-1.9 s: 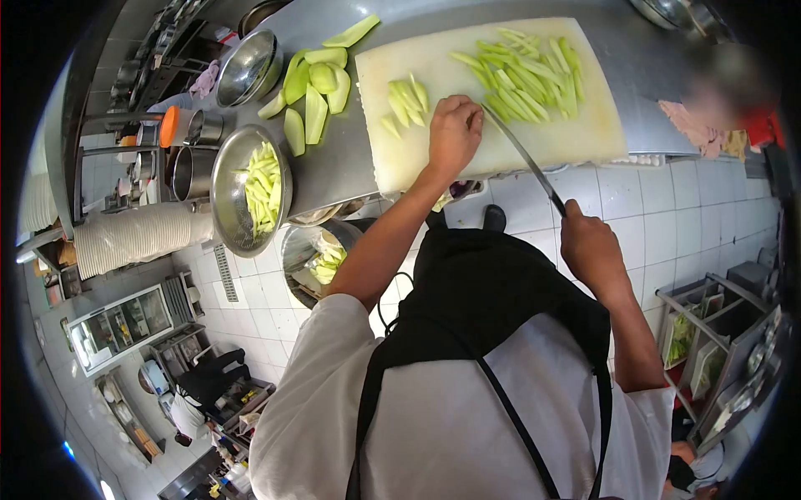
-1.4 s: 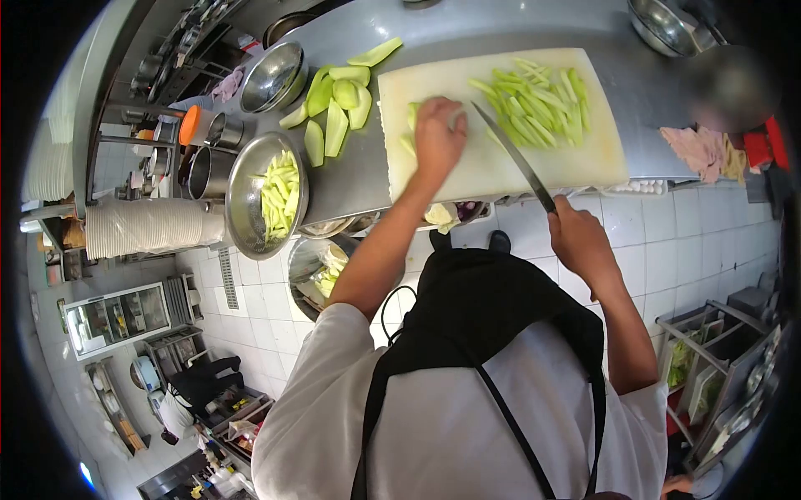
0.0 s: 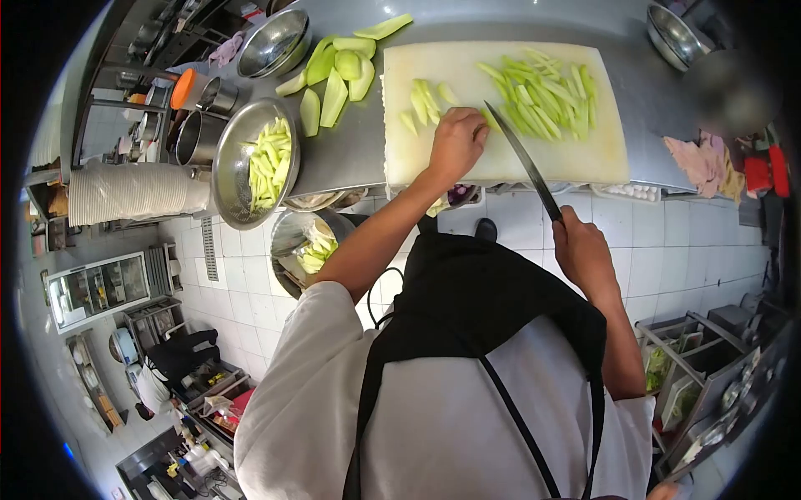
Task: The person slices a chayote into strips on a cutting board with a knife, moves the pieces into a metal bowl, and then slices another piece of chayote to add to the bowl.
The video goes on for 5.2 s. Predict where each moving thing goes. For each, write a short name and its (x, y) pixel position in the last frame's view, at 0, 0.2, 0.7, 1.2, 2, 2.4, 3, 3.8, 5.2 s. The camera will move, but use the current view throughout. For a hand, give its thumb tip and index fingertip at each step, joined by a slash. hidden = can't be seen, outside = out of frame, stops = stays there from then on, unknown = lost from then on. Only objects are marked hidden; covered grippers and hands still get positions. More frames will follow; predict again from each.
long kitchen knife: (532, 171) (535, 173) (535, 171) (521, 153) (520, 193) (536, 160) (520, 172) (529, 164) (529, 170)
left hand: (485, 130)/(484, 121) (486, 127)/(485, 118) (488, 121)/(487, 114) (455, 95)/(455, 89) (455, 96)/(458, 96) (469, 115)/(472, 110) (473, 121)/(475, 117) (452, 112)/(453, 101) (455, 133)/(454, 119)
right hand: (558, 227)/(565, 223) (563, 226)/(568, 223) (568, 225)/(569, 221) (548, 205)/(554, 199) (556, 238)/(559, 234) (556, 211)/(561, 207) (544, 224)/(548, 221) (547, 210)/(554, 207) (549, 221)/(554, 215)

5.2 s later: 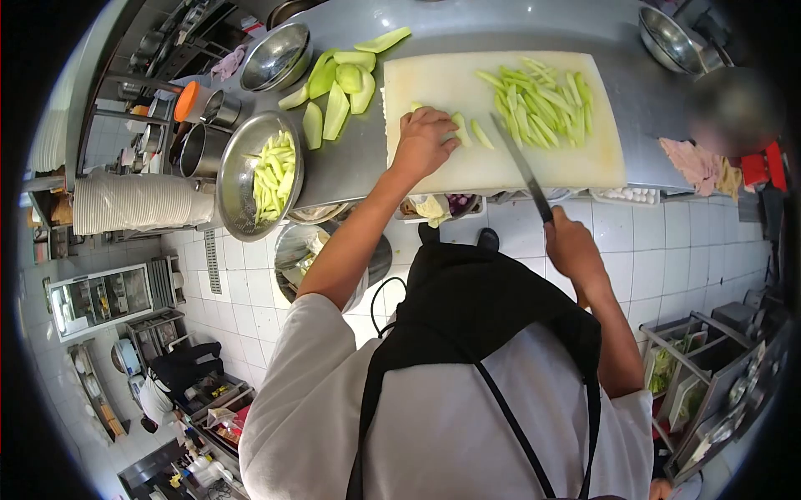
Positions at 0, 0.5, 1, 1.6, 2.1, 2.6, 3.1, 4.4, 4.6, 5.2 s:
long kitchen knife: (528, 177) (515, 181) (513, 160) (527, 171) (529, 171) (523, 171) (512, 175) (515, 177) (512, 179) (520, 150)
bunch of chayote slices: (428, 122) (421, 113) (421, 113) (428, 122) (452, 123) (465, 127) (469, 129) (475, 131) (475, 134) (476, 138)
left hand: (456, 143)/(454, 130) (469, 138)/(469, 132) (473, 138)/(472, 134) (425, 131)/(427, 112) (453, 134)/(444, 123) (476, 151)/(474, 137) (470, 129)/(470, 126) stops
right hand: (549, 226)/(554, 221) (540, 230)/(545, 224) (535, 200)/(537, 188) (550, 217)/(555, 210) (548, 213)/(554, 206) (542, 215)/(547, 208) (539, 224)/(544, 222) (539, 225)/(544, 221) (535, 226)/(542, 224) (537, 189)/(543, 181)

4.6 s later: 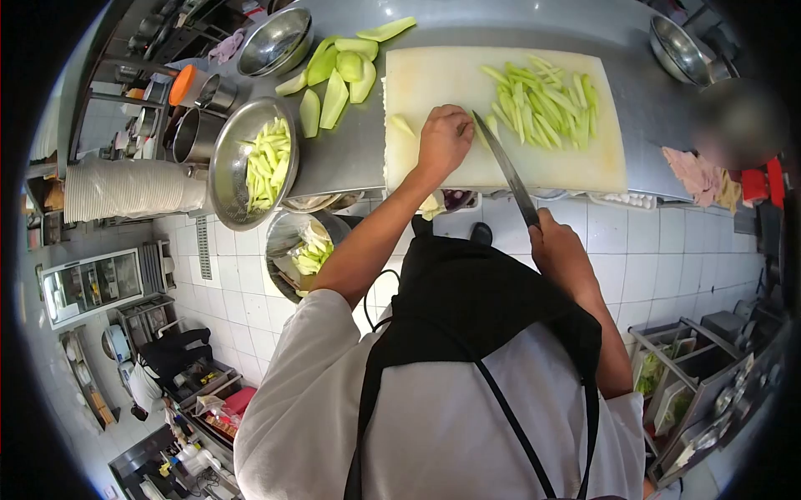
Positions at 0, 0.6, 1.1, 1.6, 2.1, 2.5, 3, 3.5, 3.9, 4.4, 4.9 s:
long kitchen knife: (513, 179) (523, 150) (521, 168) (526, 170) (517, 173) (507, 177) (507, 173) (507, 178) (500, 173) (553, 166) (527, 202)
small tapered chayote slice: (402, 125) (402, 125) (417, 129) (460, 118) (461, 121) (466, 127) (464, 126) hidden hidden hidden hidden
left hand: (470, 127)/(469, 121) (469, 130)/(469, 123) (416, 124)/(415, 115) (465, 123)/(463, 105) (461, 121)/(456, 114) (459, 116)/(458, 113) (460, 116)/(460, 112) (427, 117)/(424, 107) (372, 101)/(366, 88) (467, 117)/(491, 99) (390, 35)/(395, 18)
right hand: (534, 229)/(541, 226) (538, 191)/(544, 182) (543, 215)/(548, 210) (545, 214)/(549, 212) (534, 218)/(540, 212) (529, 224)/(534, 214) (532, 211)/(538, 208) (529, 221)/(533, 218) (526, 223)/(532, 226) (583, 228)/(594, 208) (544, 262)/(553, 248)

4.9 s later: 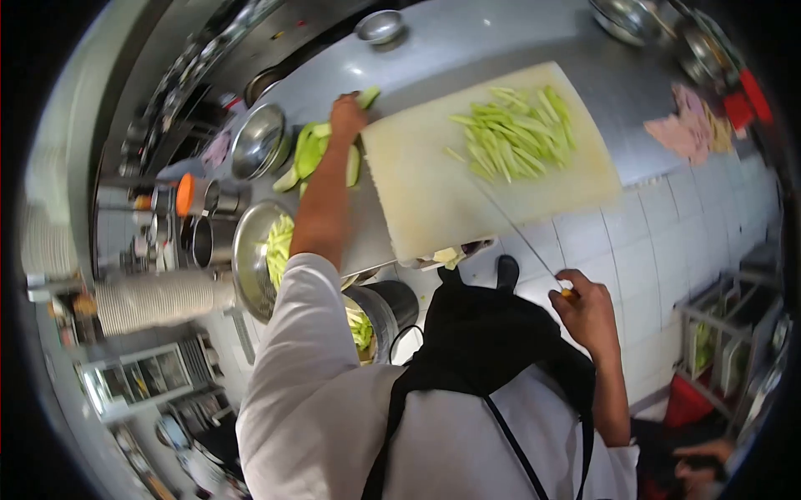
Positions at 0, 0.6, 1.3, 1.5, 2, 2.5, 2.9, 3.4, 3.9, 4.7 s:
long kitchen knife: (526, 241) (491, 210) (500, 198) (503, 199) (508, 205) (501, 218) (499, 218) (492, 215) (488, 213) (477, 209)
long peeled chayote wedge: (363, 99) (361, 87) (424, 171) (424, 176) (437, 172) stops
left hand: (358, 110)/(358, 91) (359, 97)/(357, 91) (409, 173)/(411, 150) (420, 192)/(415, 175) (445, 189)/(437, 171) (439, 189)/(430, 170) (428, 181)/(423, 167) stops
right hand: (556, 294)/(561, 277) (517, 255)/(519, 246) (521, 239)/(527, 224) (531, 240)/(534, 224) (543, 243)/(542, 227) (540, 259)/(539, 246) (537, 259)/(539, 252) (525, 255)/(530, 247) (523, 255)/(526, 249) (507, 242)/(509, 234)

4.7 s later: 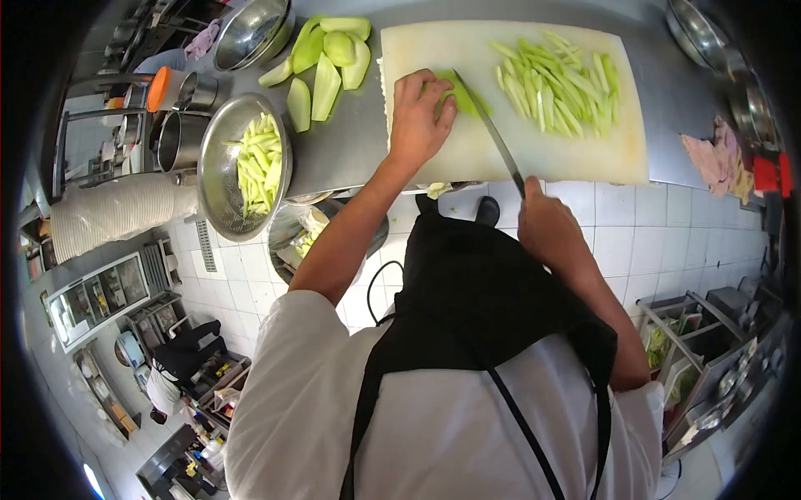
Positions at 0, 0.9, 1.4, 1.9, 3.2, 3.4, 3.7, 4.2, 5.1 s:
long kitchen knife: (503, 150) (491, 139) (497, 146) (490, 138) (478, 134) (484, 128) (478, 130) (475, 128) (470, 130)
long peeled chayote wedge: (463, 95) (456, 93) (453, 94) (450, 92) (443, 89) (445, 91) (439, 90) (445, 87) (446, 87)
left hand: (451, 101)/(449, 86) (447, 100)/(444, 86) (439, 95)/(434, 84) (434, 94)/(430, 83) (424, 92)/(423, 86) (424, 92)/(422, 87) (418, 91)/(417, 87) stops
right hand: (528, 197)/(531, 189) (515, 188)/(518, 179) (523, 200)/(527, 192) (517, 193)/(524, 181) (508, 181)/(514, 171) (514, 178)/(518, 167) (508, 176)/(518, 169) (503, 168)/(509, 156) (498, 168)/(507, 162)

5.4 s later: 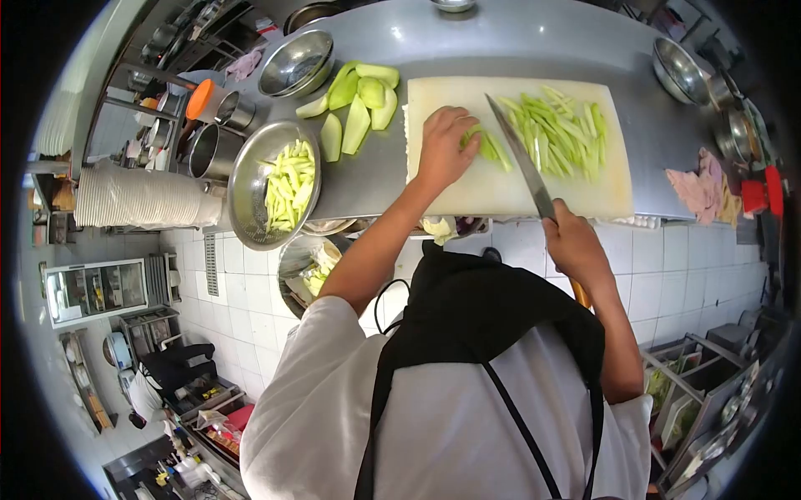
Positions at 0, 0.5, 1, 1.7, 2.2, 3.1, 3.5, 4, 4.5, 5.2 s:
long kitchen knife: (531, 175) (538, 204) (542, 197) (533, 193) (536, 191) (535, 190) (528, 194) (519, 179) (516, 193) (523, 202)
long peeled chayote wedge: (479, 141) (483, 149) (461, 132) (453, 139) (443, 138) (450, 141) (451, 145) (439, 142) stops
left hand: (475, 135)/(474, 122) (495, 156)/(494, 147) (495, 156)/(496, 149) (478, 160)/(475, 151) (474, 149)/(474, 136) (482, 167)/(483, 156) (492, 158)/(490, 149) (489, 149)/(487, 144) (453, 146)/(450, 136) (486, 160)/(484, 156)
right hand: (549, 220)/(554, 213) (556, 252)/(561, 248) (569, 244)/(574, 238) (558, 240)/(561, 232) (555, 238)/(560, 232) (554, 236)/(558, 231) (548, 241)/(553, 232) (534, 218)/(537, 211) (538, 238)/(543, 232) (541, 249)/(545, 242)

